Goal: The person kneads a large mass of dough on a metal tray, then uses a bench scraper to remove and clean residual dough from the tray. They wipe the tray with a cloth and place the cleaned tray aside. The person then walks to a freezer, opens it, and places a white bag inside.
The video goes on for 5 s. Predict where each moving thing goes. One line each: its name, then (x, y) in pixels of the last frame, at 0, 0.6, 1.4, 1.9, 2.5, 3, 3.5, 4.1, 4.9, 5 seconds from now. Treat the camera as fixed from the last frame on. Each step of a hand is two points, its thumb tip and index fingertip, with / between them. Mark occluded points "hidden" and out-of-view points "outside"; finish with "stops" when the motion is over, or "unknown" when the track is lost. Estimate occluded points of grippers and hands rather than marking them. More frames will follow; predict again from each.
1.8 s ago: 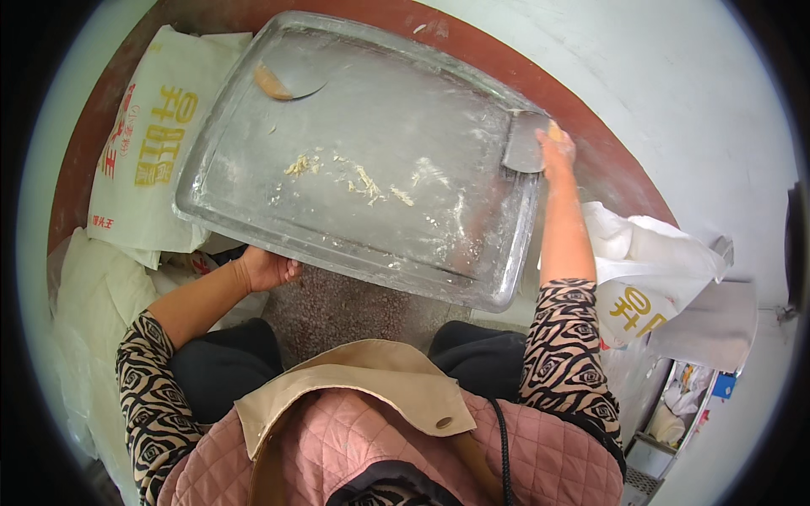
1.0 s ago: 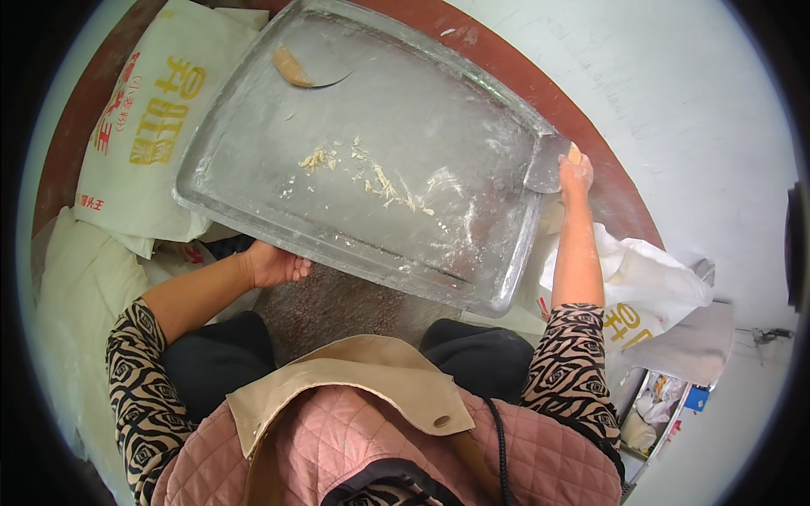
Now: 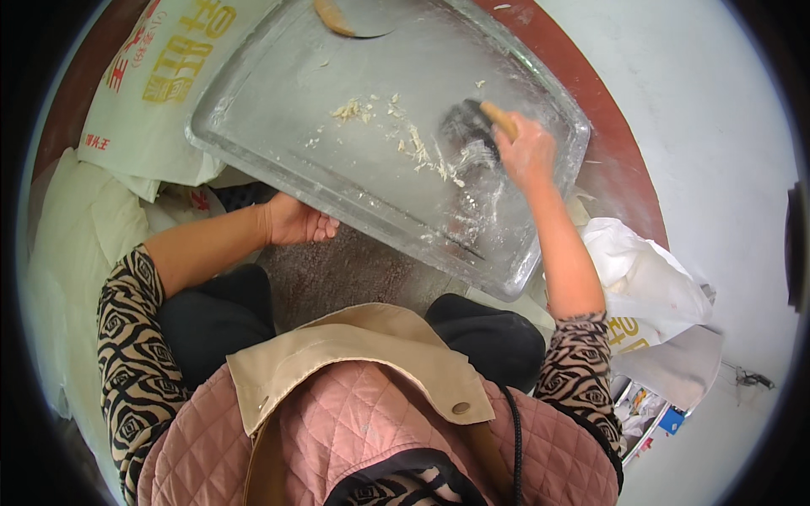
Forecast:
metal bench scraper with wooden handle: (477, 125) (501, 257) (432, 216) (293, 177) (281, 142) (263, 99) (336, 31) (500, 89) (477, 128) (469, 132)
left hand: (327, 178)/(343, 204) (345, 205)/(353, 232) (351, 211)/(361, 231) (363, 242)/(356, 247) (353, 219)/(359, 222) (354, 206)/(349, 211) (356, 205)/(346, 215) (350, 247)/(349, 263) (354, 156)/(353, 96) (355, 153)/(357, 96)
right hand: (500, 131)/(508, 122) (503, 273)/(506, 259) (435, 230)/(433, 213) (309, 184)/(314, 175) (305, 139)/(302, 122) (259, 101)/(267, 70) (349, 39)/(349, 19) (506, 90)/(513, 75) (480, 114)/(499, 104) (474, 118)/(493, 108)

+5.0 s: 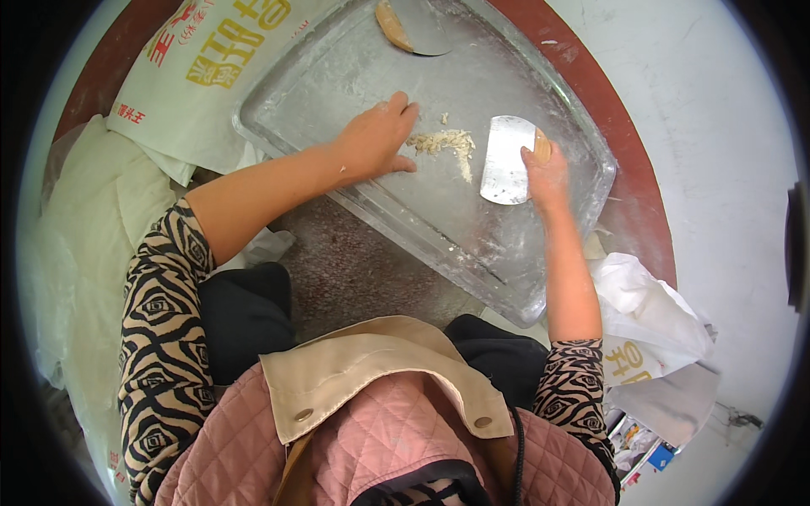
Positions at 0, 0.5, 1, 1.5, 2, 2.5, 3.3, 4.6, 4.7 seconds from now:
metal bench scraper with wooden handle: (513, 159) (457, 145) (461, 142) (468, 96) (493, 183) (485, 113) (422, 143) (512, 201) (524, 210)
pile of dough scraps: (445, 144) (441, 131) (461, 120) (445, 112) (398, 129) (348, 149) (338, 230) (353, 231) (353, 232)
left hand: (407, 167)/(416, 111) (420, 139)/(430, 117) (437, 95)/(440, 95) (427, 87)/(449, 98) (388, 64)/(370, 97) (390, 109)/(375, 143) (368, 183)/(397, 218) (373, 193)/(395, 226) (374, 195)/(395, 229)
right hand: (520, 147)/(537, 139) (467, 131)/(490, 127) (475, 124)/(481, 123) (479, 102)/(499, 64) (508, 174)/(527, 154) (491, 104)/(510, 85) (424, 136)/(441, 113) (520, 196)/(534, 184) (527, 205)/(541, 194)

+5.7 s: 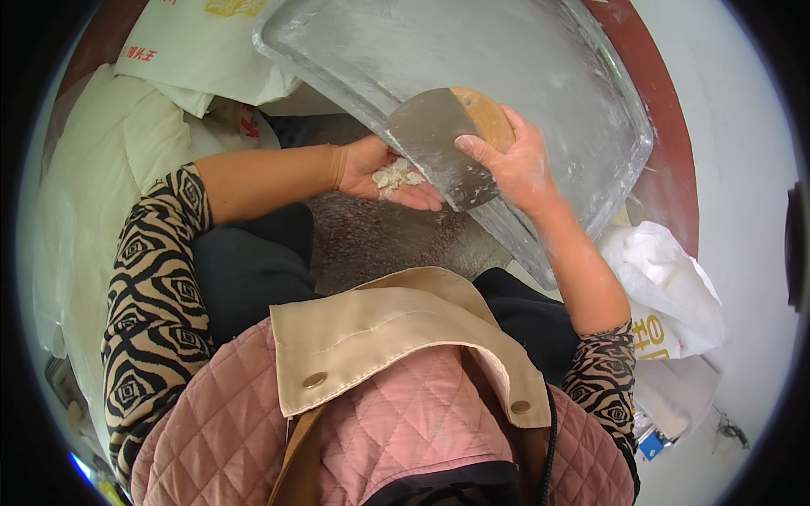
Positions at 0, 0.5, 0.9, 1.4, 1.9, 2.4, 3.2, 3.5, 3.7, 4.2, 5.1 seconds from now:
metal bench scraper with wooden handle: (449, 143) (484, 129) (440, 170) (452, 151) (476, 136) (483, 121) (474, 150) (440, 171) (483, 134) (532, 80) (537, 83)
pile of dough scraps: (396, 176) (397, 176) (398, 180) (395, 185) (396, 183) (398, 185) (399, 185) (396, 188) (393, 187) (399, 199) (417, 234)
left hand: (418, 134)/(441, 174) (422, 132)/(443, 173) (425, 137)/(446, 179) (423, 150)/(441, 191) (425, 146)/(443, 188) (428, 145)/(446, 187) (428, 143)/(448, 186) (429, 144)/(449, 187) (420, 158)/(432, 188) (407, 120)/(338, 169) (407, 195)/(421, 224)
right hand: (458, 145)/(472, 124) (497, 134)/(508, 115) (467, 184)/(474, 162) (471, 169)/(485, 144) (492, 144)/(510, 123) (504, 123)/(518, 99) (488, 164)/(507, 139) (462, 180)/(477, 152) (501, 146)/(520, 127) (542, 67)/(567, 50) (483, 71)/(481, 60)

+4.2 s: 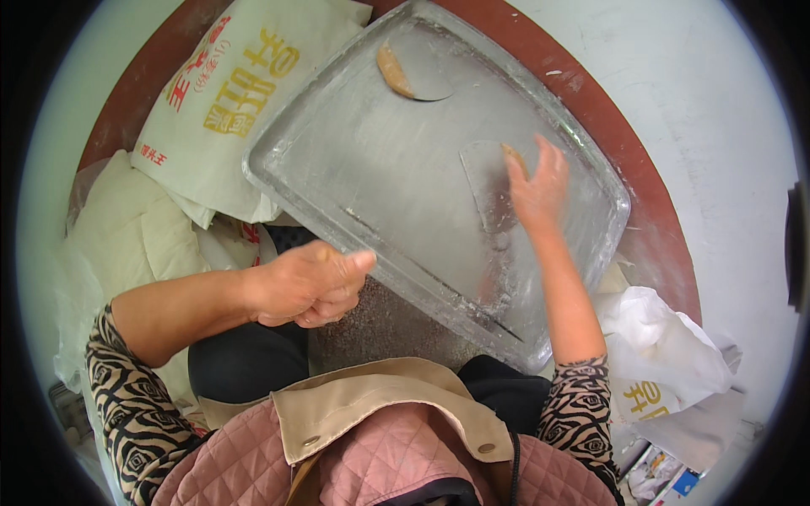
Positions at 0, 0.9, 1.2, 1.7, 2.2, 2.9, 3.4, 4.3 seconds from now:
pile of dough scraps: (377, 307) (382, 342) (369, 401) hidden hidden hidden hidden hidden
left hand: (363, 253)/(314, 292) (372, 311)/(386, 333) (373, 376)/(378, 393) (490, 369)/(474, 429) unknown
right hand: (504, 163)/(527, 139) (440, 186)/(439, 175) (468, 398)/(465, 389) (551, 491)/(551, 474) outside outside outside outside

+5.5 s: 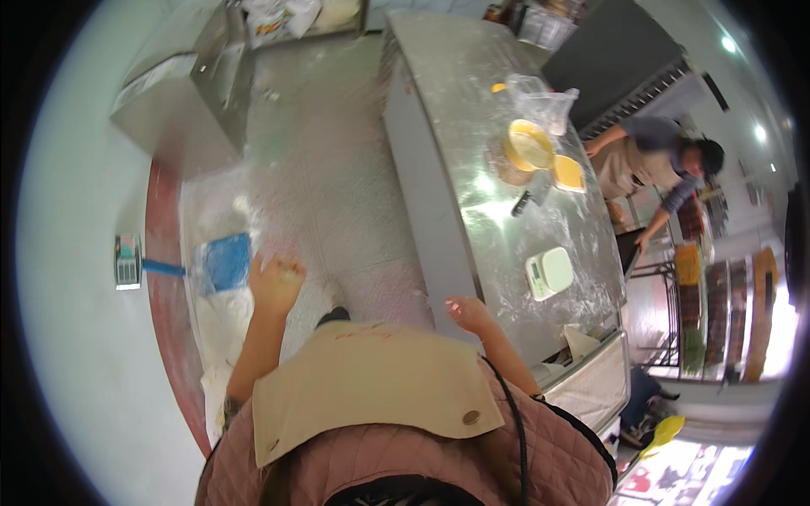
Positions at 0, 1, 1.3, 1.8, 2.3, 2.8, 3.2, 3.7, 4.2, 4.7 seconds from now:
left hand: (260, 252)/(278, 256) (444, 73)/(452, 82) (499, 63)/(506, 72) (545, 118)/(547, 122) (545, 94)/(553, 106) (550, 84)/(551, 98) (535, 72)/(538, 92) (498, 106)/(501, 112) (477, 250)/(469, 258) (504, 277)/(499, 280)
right hand: (450, 308)/(446, 304) (464, 124)/(462, 120) (507, 102)/(515, 91) (536, 122)/(541, 127) (550, 109)/(549, 117) (548, 93)/(546, 102) (535, 96)/(543, 106) (489, 153)/(492, 157) (424, 290)/(429, 290) (426, 300)/(432, 302)

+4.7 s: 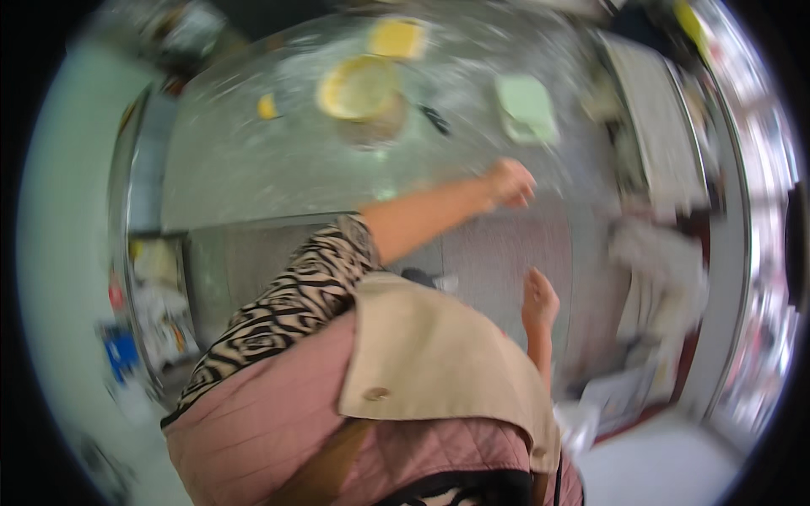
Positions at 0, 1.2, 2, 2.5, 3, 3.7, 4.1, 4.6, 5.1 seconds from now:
left hand: (530, 188)/(530, 192) (293, 378)/(296, 378) (278, 342)/(283, 343) (241, 363)/(244, 363) (238, 351)/(239, 353) (195, 318)/(197, 322) (187, 318)/(190, 322) (188, 305)/(191, 310) (190, 292)/(191, 298)
right hand: (529, 283)/(531, 274) (243, 214)/(241, 211) (227, 219)/(226, 218) (179, 248)/(183, 245) (182, 228)/(187, 226) (169, 224)/(172, 222) (215, 256)/(223, 257) (233, 257)/(240, 253) (260, 209)/(272, 224)

